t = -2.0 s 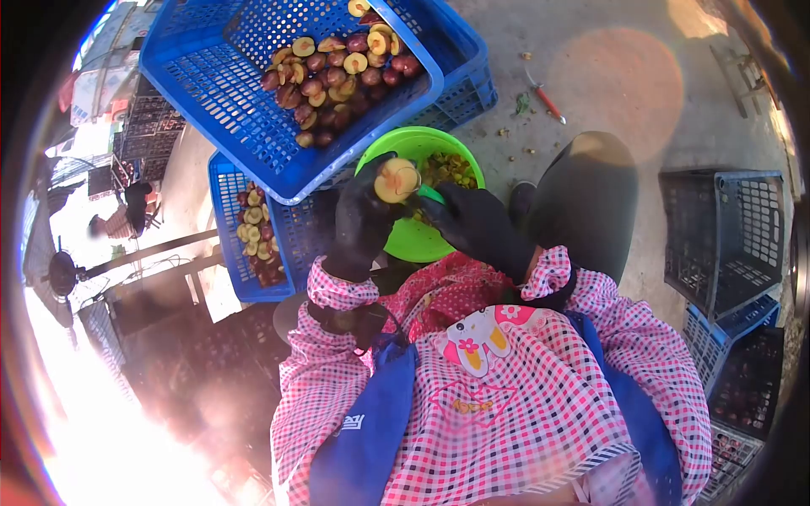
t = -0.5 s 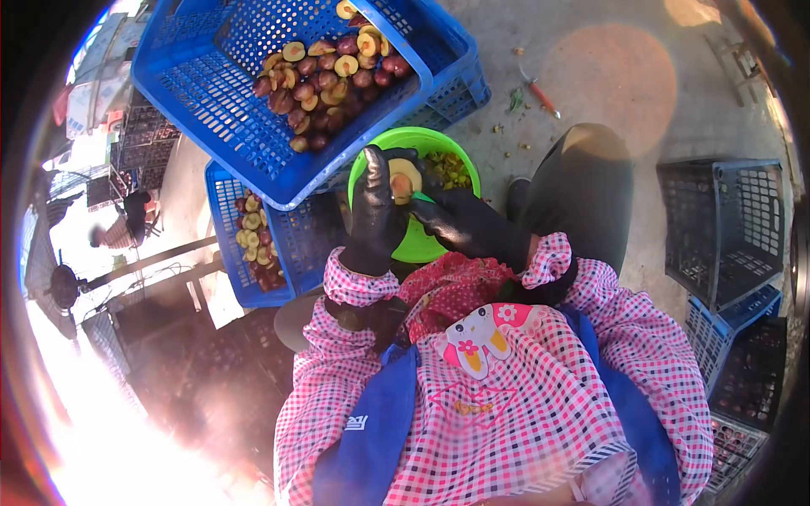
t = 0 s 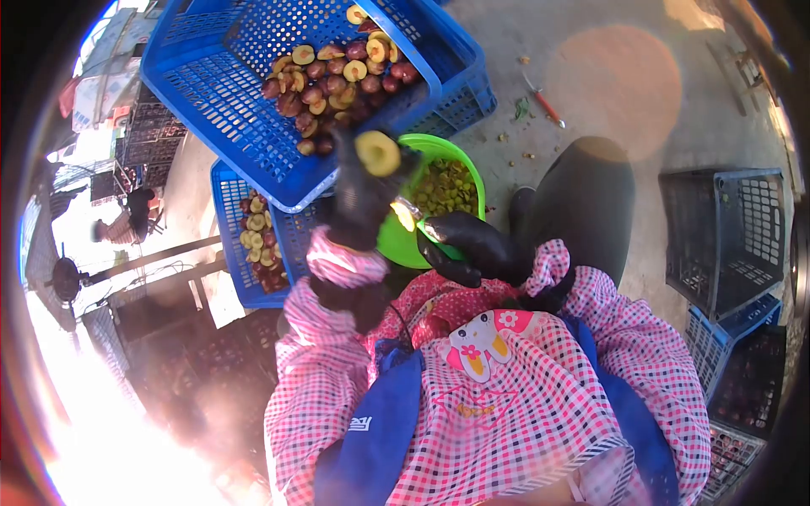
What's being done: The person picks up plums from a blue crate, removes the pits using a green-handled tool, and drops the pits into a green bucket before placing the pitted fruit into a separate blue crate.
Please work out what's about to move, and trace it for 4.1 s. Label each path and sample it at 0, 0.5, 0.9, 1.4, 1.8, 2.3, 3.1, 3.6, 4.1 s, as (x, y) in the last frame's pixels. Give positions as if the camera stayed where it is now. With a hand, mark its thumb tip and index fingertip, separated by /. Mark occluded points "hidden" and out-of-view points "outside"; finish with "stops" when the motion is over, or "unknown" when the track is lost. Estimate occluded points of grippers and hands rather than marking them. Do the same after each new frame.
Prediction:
green-handled pitting tool: (420, 224) (421, 206) (432, 208) (414, 208) (411, 215) (419, 210) (420, 222) (419, 199) (429, 167)
plum half: (377, 153) (357, 70) (366, 115) (390, 229) (393, 235) (402, 233) hidden hidden hidden
plum half: hidden hidden hidden (387, 193) (389, 200) (404, 198) (240, 216) hidden hidden
left hand: (329, 130)/(383, 129) (360, 70)/(356, 60) (357, 84)/(355, 73) (374, 185)/(402, 183) (363, 189)/(394, 191) (375, 172)/(411, 182) (231, 215)/(220, 212) (345, 80)/(348, 64) (331, 102)/(342, 88)
right hand: (431, 224)/(441, 261) (420, 222)/(432, 220) (434, 227)/(445, 216) (416, 226)/(424, 216) (412, 234)/(422, 219) (424, 231)/(429, 234) (418, 233)/(430, 236) (416, 212)/(425, 204) (424, 185)/(430, 179)

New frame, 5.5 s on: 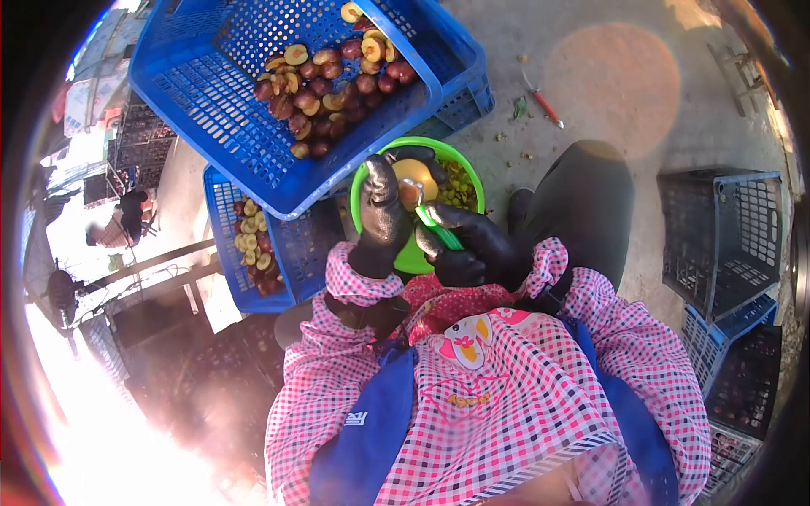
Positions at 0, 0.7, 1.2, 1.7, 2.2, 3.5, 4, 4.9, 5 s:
green-handled pitting tool: (428, 218) (421, 207) (418, 189) (416, 212) (430, 227) (437, 172) (416, 196) (420, 213) (424, 213)
plum half: (413, 182) (388, 202) (373, 214) (393, 243) (407, 235) hidden hidden hidden hidden
plum half: hidden hidden (386, 171) (399, 199) (415, 192) hidden hidden hidden hidden
plum half: hidden hidden hidden hidden hidden hidden (383, 178) (406, 181) (414, 179)
left hand: (373, 159)/(433, 160) (386, 56)/(390, 53) (381, 173)/(391, 170) (374, 186)/(403, 181) (377, 189)/(421, 169) (376, 42)/(376, 54) (349, 164)/(389, 176) (356, 166)/(408, 162) (356, 153)/(418, 153)
right hand: (431, 212)/(437, 254) (421, 216)/(429, 225) (420, 212)/(424, 197) (420, 238)/(411, 224) (437, 216)/(445, 258) (432, 185)/(427, 204) (419, 213)/(425, 205) (426, 205)/(422, 249) (435, 207)/(431, 249)

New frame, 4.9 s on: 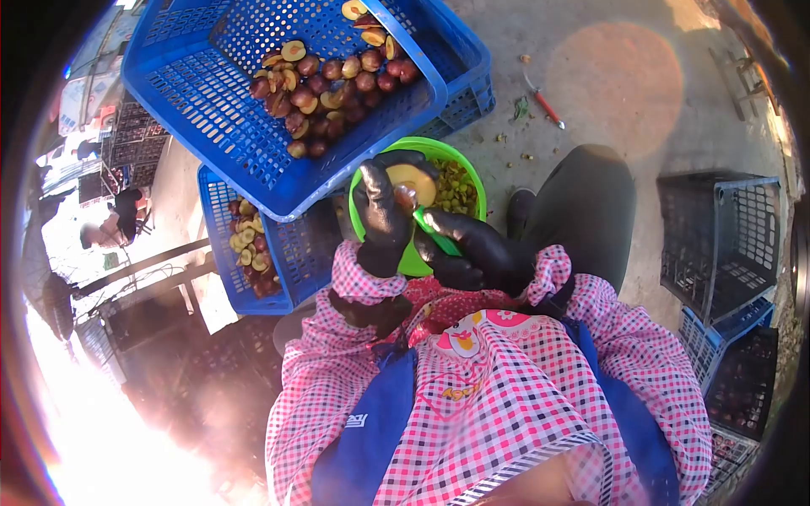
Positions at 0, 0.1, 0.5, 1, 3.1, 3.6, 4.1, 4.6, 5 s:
green-handled pitting tool: (425, 220) (429, 220) (419, 236) (431, 207) (418, 238) (425, 207) (449, 182) (421, 231) (427, 222)
plum half: (410, 186) (419, 184) (333, 60) (338, 51) hidden hidden hidden hidden hidden
plum half: hidden hidden hidden hidden hidden hidden (347, 83) (397, 210) (407, 206)
left hand: (358, 170)/(412, 165) (358, 156)/(423, 157) (332, 28)/(336, 31) (352, 41)/(342, 32) (256, 217)/(244, 214) (330, 112)/(324, 113) (345, 76)/(358, 73) (382, 188)/(400, 184) (363, 173)/(411, 182)
right hand: (431, 211)/(427, 257) (440, 213)/(437, 257) (421, 247)/(436, 243) (427, 223)/(434, 217) (435, 241)/(433, 274) (430, 223)/(427, 242) (447, 211)/(443, 203) (425, 249)/(435, 239) (426, 250)/(432, 239)

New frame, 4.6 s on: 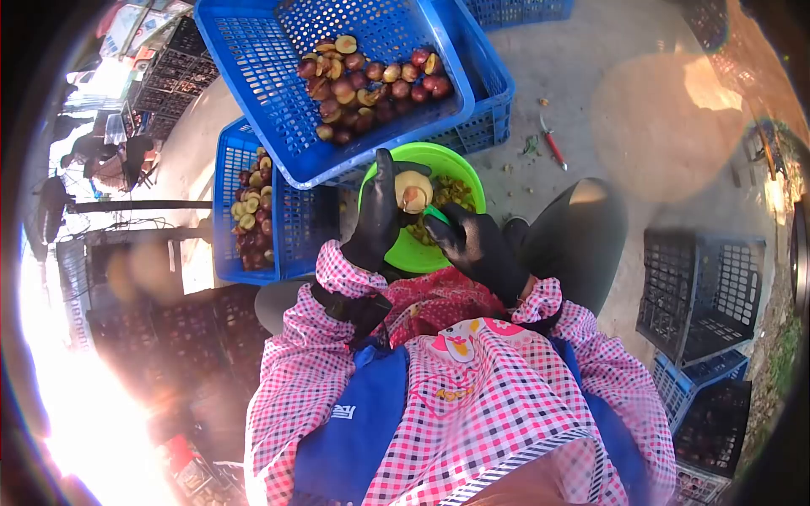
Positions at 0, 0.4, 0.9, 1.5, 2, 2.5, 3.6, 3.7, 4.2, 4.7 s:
green-handled pitting tool: (430, 211) (437, 205) (441, 204) (430, 219) (438, 208) (457, 168) (443, 194) (444, 204) (428, 215) (443, 198)
plum half: (413, 191) (421, 189) (429, 186) (411, 154) (397, 152) (384, 151) (417, 219) hidden hidden hidden
plum half: hidden hidden hidden hidden hidden (397, 118) (431, 183) (434, 174) (305, 171) hidden
left hand: (406, 167)/(419, 171) (393, 150)/(428, 173) (405, 150)/(439, 175) (379, 127)/(415, 135) (432, 55)/(433, 54) (364, 107)/(401, 105) (406, 157)/(433, 178) (411, 156)/(438, 162) (303, 168)/(296, 169) (431, 61)/(426, 70)
right hand: (431, 226)/(440, 223) (432, 226)/(437, 223) (438, 211)/(438, 232) (444, 216)/(439, 254) (436, 214)/(440, 221) (448, 182)/(451, 183) (447, 199)/(443, 216) (448, 196)/(447, 237) (430, 220)/(432, 247) (438, 202)/(442, 209)

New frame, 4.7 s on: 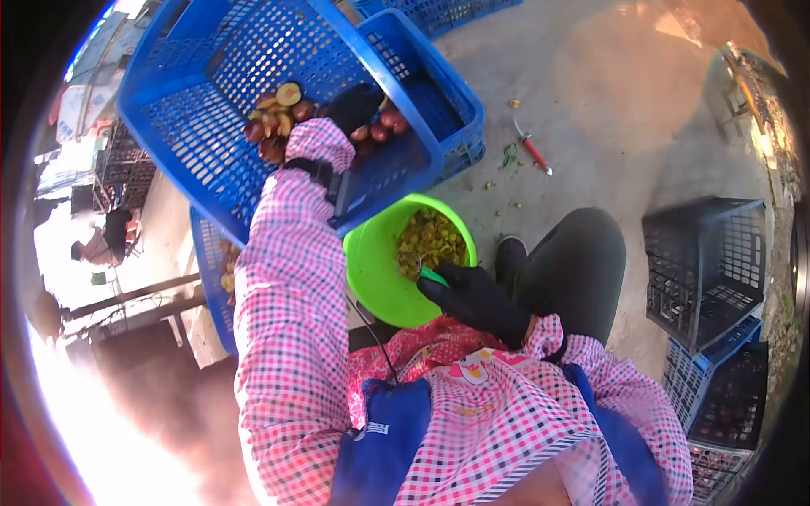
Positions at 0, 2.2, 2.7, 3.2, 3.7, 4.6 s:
green-handled pitting tool: (428, 273) (420, 280) (451, 254) (434, 278) (424, 278) (418, 307)
plum half: hidden hidden (405, 266) (402, 268) (406, 267) (224, 283)
left hand: (382, 101)/(380, 110) (354, 114)/(354, 111) (380, 251)/(421, 263) (364, 265)/(405, 264) (371, 256)/(411, 248) (220, 272)/(211, 269)
right hand: (423, 284)/(429, 281) (419, 294)/(423, 290) (439, 276)/(431, 261) (436, 295)/(433, 280) (422, 295)/(425, 280) (417, 323)/(426, 316)

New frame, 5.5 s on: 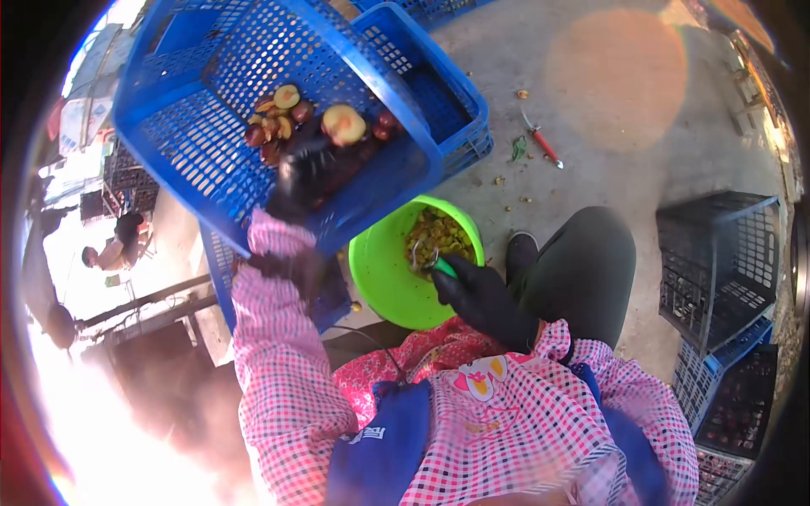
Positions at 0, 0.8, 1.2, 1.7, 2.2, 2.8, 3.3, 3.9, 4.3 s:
green-handled pitting tool: (439, 263) (425, 286) (428, 315) (417, 300) (433, 276) (419, 296) (420, 307) (418, 309) (426, 291)
plum half: (343, 124) (406, 275) (413, 282) (331, 183) (355, 130) (403, 318) (411, 316) hidden hidden
plum half: hidden hidden hidden hidden hidden (401, 281) (409, 282) (267, 271) hidden
left hand: (337, 131)/(352, 127) (368, 260)/(408, 245) (374, 279)/(415, 250) (327, 146)/(344, 135) (366, 112)/(379, 120) (361, 273)/(407, 261) (373, 276)/(416, 264) (262, 271)/(259, 268) (366, 135)/(364, 135)
right hand: (433, 280)/(434, 270) (424, 312)/(420, 291) (431, 306)/(435, 339) (417, 315)/(426, 311) (430, 289)/(430, 290) (418, 316)/(423, 297) (428, 313)/(436, 339) (419, 326)/(431, 330) (424, 309)/(431, 298)

